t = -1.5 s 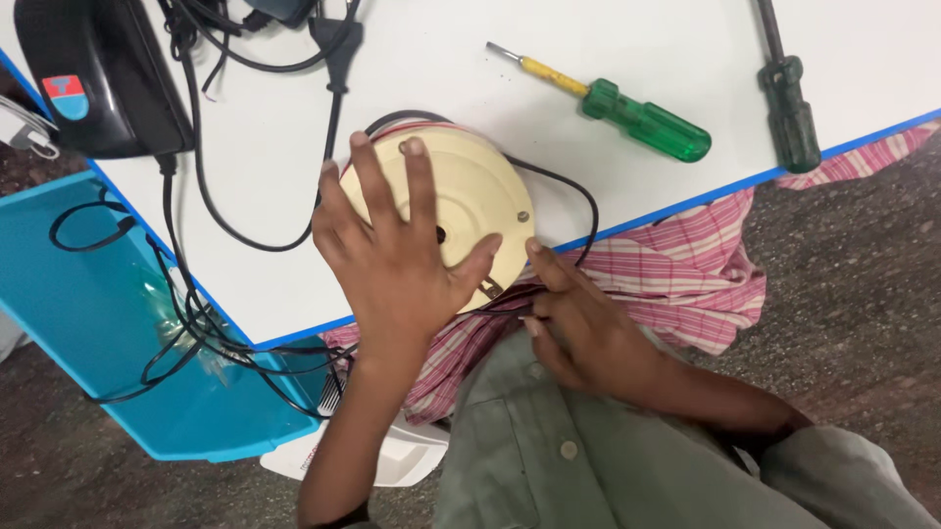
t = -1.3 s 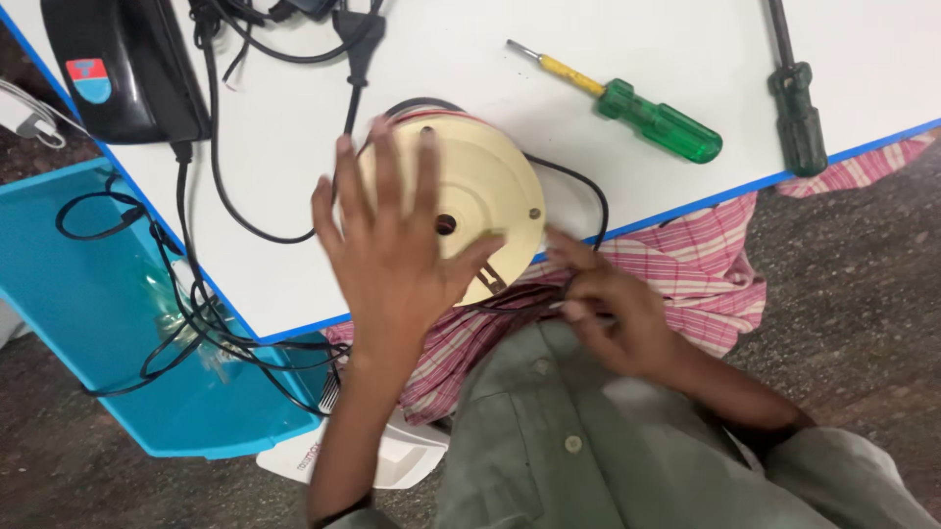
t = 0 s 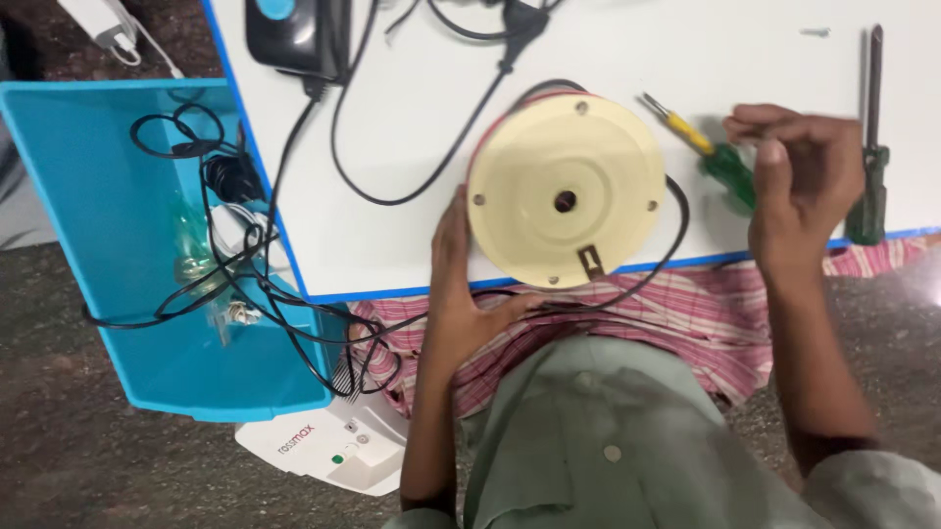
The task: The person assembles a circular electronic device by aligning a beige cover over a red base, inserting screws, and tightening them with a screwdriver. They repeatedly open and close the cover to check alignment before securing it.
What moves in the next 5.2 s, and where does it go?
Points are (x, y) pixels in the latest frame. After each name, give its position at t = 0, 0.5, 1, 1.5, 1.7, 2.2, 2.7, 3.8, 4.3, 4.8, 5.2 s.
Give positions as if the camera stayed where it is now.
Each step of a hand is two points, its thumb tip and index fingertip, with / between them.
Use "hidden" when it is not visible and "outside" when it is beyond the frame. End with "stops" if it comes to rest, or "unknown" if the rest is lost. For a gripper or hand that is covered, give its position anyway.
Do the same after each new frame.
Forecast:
round beige and red cord reel: (566, 190) (594, 193) (575, 203) (566, 196) (567, 191) (570, 187) (565, 161) (563, 169) (575, 170) (572, 184) (597, 207)
small silver screw: (750, 141) (699, 162) (672, 187) (652, 180) (656, 168) (662, 158) (663, 110) (629, 120) (641, 98) (674, 92) (707, 86)
left hand: (545, 291)/(460, 196) (532, 258)/(490, 199) (511, 242)/(474, 195) (489, 237)/(463, 197) (495, 238)/(469, 198) (494, 237)/(468, 194) (455, 212)/(466, 165) (509, 158)/(477, 117) (548, 117)/(493, 101) (536, 79)/(509, 110) (578, 212)/(523, 175)
right hand: (768, 136)/(784, 126) (708, 161)/(713, 152) (685, 186)/(693, 178) (662, 184)/(669, 179) (667, 171)/(677, 161) (682, 161)/(689, 151) (691, 110)/(689, 120) (647, 122)/(652, 125) (659, 94)/(655, 98) (649, 65)/(658, 70) (687, 120)/(675, 123)

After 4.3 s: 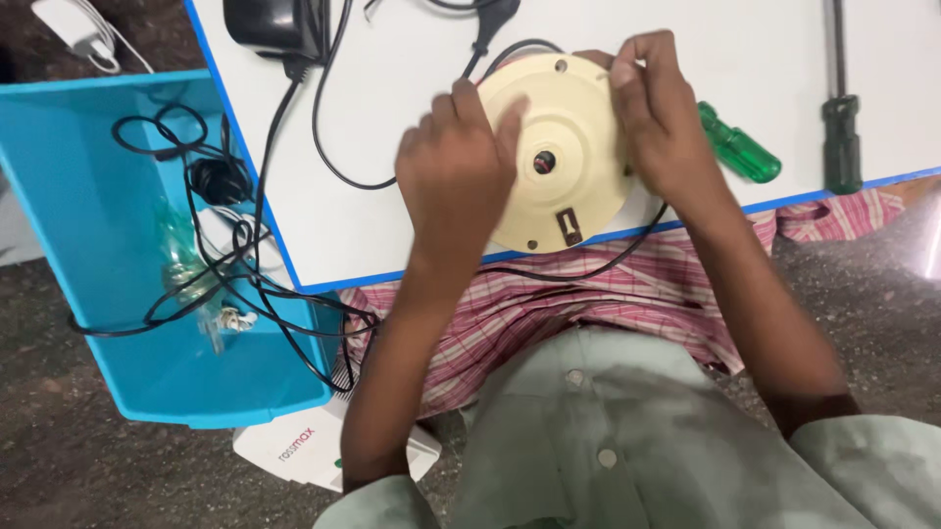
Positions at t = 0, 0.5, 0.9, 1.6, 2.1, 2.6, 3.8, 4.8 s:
round beige and red cord reel: (547, 151) (546, 164) (571, 180) (592, 208) (567, 168) (609, 128) (589, 172) (479, 177)
small silver screw: (604, 75) (635, 63) (665, 52) (709, 160) (728, 13) (819, 140) outside (601, 123)
left hand: (516, 101)/(461, 90) (500, 62)/(477, 97) (551, 182)/(494, 152) (601, 254)/(542, 162) (541, 238)/(497, 148) (587, 194)/(554, 70) (583, 176)/(489, 6) (407, 182)/(350, 102)
right hand: (621, 68)/(618, 74) (607, 38)/(617, 43) (649, 86)/(638, 93) (728, 182)/(714, 163) (752, 20)/(725, 40) (831, 182)/(843, 132) outside (625, 131)/(619, 128)

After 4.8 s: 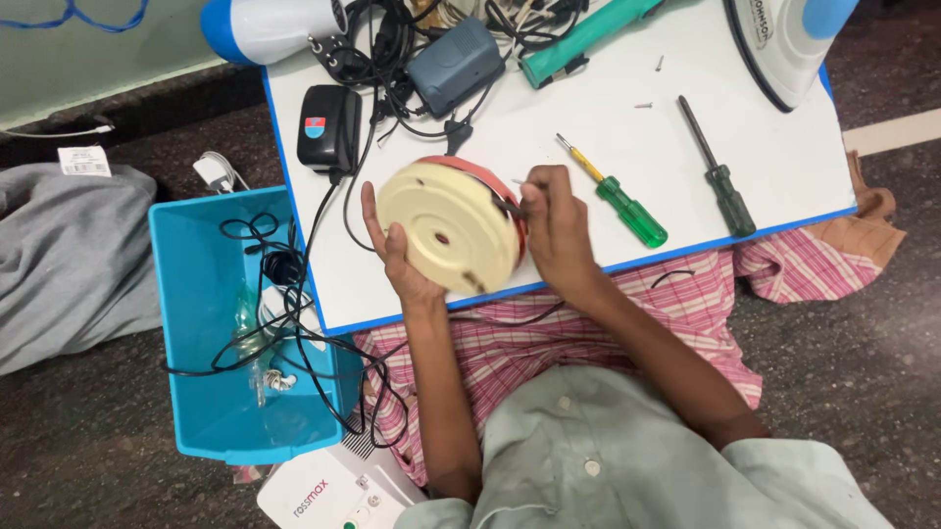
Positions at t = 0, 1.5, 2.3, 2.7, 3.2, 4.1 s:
round beige and red cord reel: (448, 225) (498, 222) (493, 217) (501, 217) (488, 205) (483, 201)
small silver screw: (519, 182) (527, 140) (520, 155) (522, 158) (504, 142) (497, 131)
left hand: (401, 228)/(372, 188) (477, 215)/(444, 190) (442, 211)/(442, 189) (453, 214)/(444, 190) (442, 211)/(437, 184) (437, 209)/(436, 186)
right hand: (532, 184)/(535, 187) (534, 141)/(531, 147) (529, 151)/(532, 158) (526, 158)/(536, 158) (511, 139)/(524, 142) (507, 134)/(508, 136)

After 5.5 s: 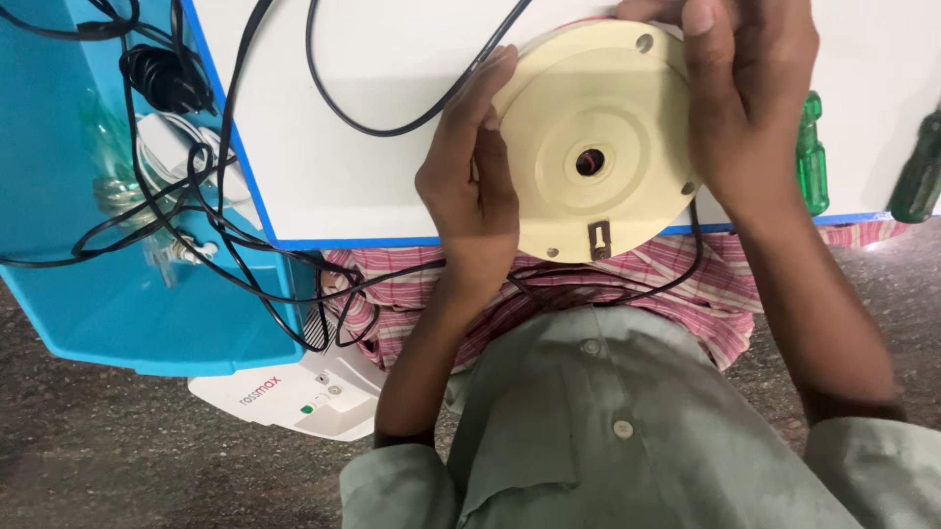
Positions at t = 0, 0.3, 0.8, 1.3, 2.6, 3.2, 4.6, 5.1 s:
round beige and red cord reel: (591, 141) (591, 140) (586, 138) (584, 139) (600, 179) (612, 173) (608, 153) (603, 154)
small silver screw: hidden hidden hidden hidden (701, 28) (741, 77) (763, 9) (743, 7)
left hand: (485, 117)/(500, 72) (485, 118)/(500, 71) (480, 112)/(495, 68) (481, 122)/(495, 70) (579, 161)/(583, 94) (524, 168)/(515, 117) (520, 131)/(518, 86) (488, 137)/(491, 90)
right hand: (708, 18)/outside (700, 16)/(685, 0) outside/(689, 30) (687, 15)/(688, 10) (721, 38)/(708, 49) (755, 84)/(744, 86) (770, 25)/(747, 43) (751, 17)/(742, 33)

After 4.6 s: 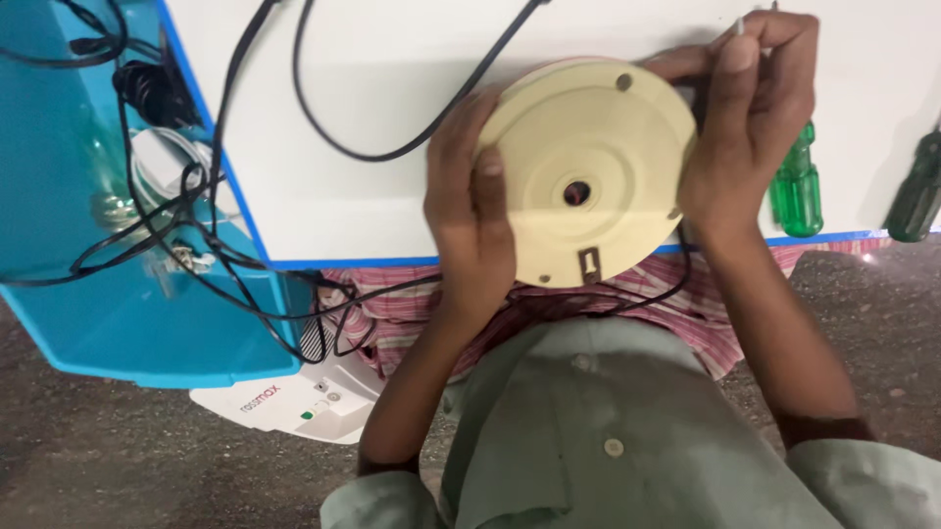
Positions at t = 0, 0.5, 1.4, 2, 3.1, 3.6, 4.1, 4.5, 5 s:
round beige and red cord reel: (581, 173) (576, 174) (571, 172) (574, 198) (546, 186) (548, 176) stops
green and yellow screwdriver: (794, 154) (794, 154) (794, 154) (794, 154) (794, 154) (794, 154) (794, 154) (794, 154) (796, 127)
small silver screw: (740, 26) (717, 27) (682, 47) (651, 84) (665, 148) (657, 192) (669, 200) stops
left hand: (489, 153)/(488, 106) (459, 157)/(463, 108) (473, 198)/(444, 144) (577, 211)/(523, 126) (514, 212)/(568, 150) (514, 199)/(576, 129) (516, 196)/(577, 128) stops
right hand: (746, 44)/(727, 60) (726, 36)/(720, 50) (694, 49)/(708, 58) (664, 92)/(665, 71) (686, 157)/(693, 143) (659, 222)/(656, 191) (678, 230)/(677, 207) (682, 224)/(655, 195) (756, 163)/(814, 128)

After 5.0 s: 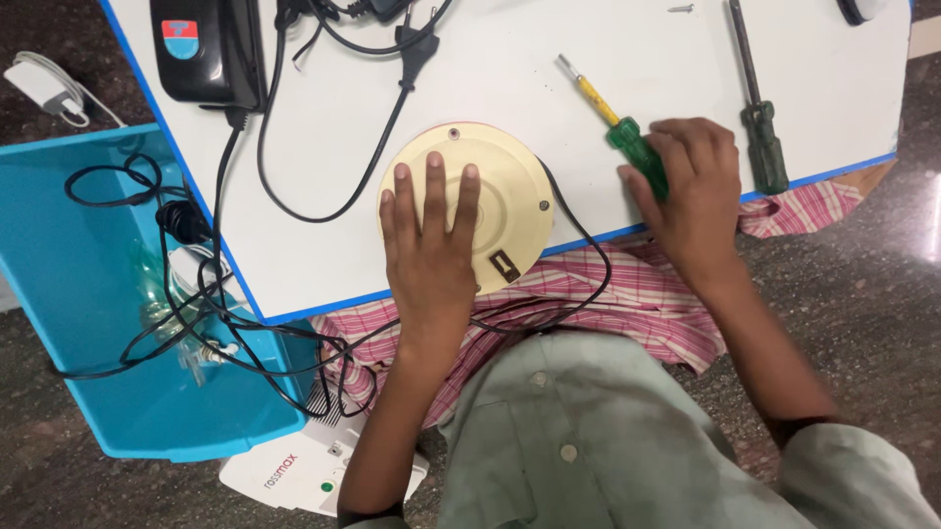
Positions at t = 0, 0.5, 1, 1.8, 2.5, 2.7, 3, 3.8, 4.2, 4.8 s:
green and yellow screwdriver: (625, 134) (674, 247) (653, 239) (616, 221) (603, 223) (605, 243) (603, 247) (624, 236) (605, 231) (605, 238)
right hand: (624, 169)/(646, 132) (702, 279)/(711, 246) (708, 276)/(681, 248) (599, 247)/(630, 232) (577, 242)/(575, 172) (623, 267)/(592, 206) (675, 257)/(591, 212) (634, 250)/(658, 191) (645, 247)/(626, 205) (637, 256)/(620, 194)

